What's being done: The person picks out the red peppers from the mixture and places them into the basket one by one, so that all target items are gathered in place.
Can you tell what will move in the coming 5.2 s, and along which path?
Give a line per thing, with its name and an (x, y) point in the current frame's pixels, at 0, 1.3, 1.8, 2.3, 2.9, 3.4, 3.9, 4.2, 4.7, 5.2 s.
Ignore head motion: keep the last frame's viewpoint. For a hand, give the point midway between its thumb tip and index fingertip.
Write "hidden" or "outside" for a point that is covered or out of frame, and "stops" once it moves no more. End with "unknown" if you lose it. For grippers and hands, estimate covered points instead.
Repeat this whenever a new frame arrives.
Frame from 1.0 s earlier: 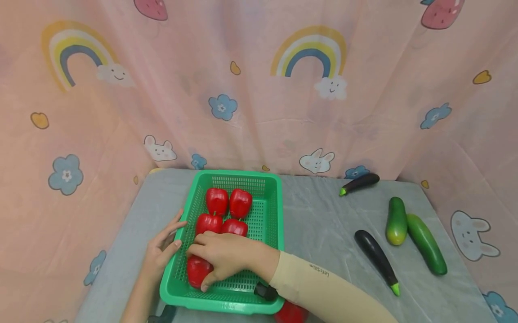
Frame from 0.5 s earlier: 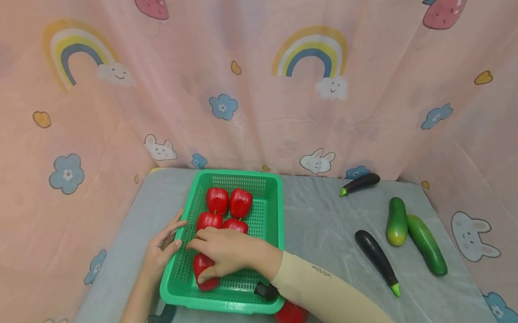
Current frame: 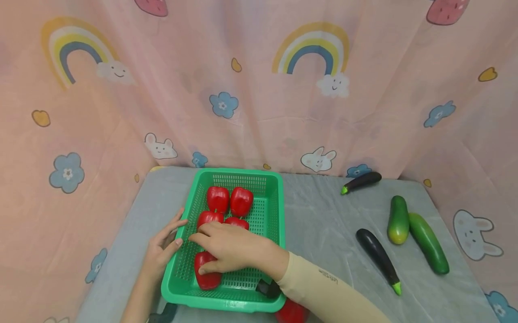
red bell pepper: (292, 310) (292, 310) (292, 310) (292, 310) (292, 310) (292, 310) (291, 318) (292, 320) (295, 318) (301, 303)
right hand: (207, 255) (246, 229) (270, 226) (289, 235) (304, 257) (302, 279) (298, 307) (297, 314) (302, 313) (307, 295)

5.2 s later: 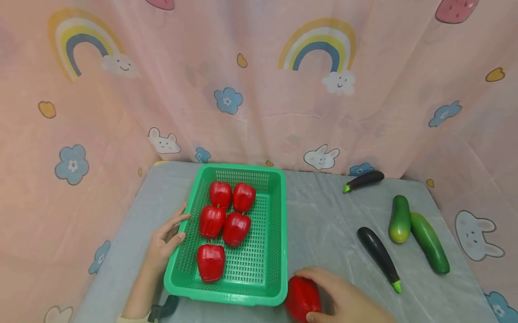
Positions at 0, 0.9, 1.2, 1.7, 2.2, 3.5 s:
red bell pepper: (303, 299) (314, 255) (305, 250) (284, 249) (260, 252) (234, 266)
right hand: (308, 291) (324, 254) (315, 251) (296, 250) (269, 252) (242, 264)

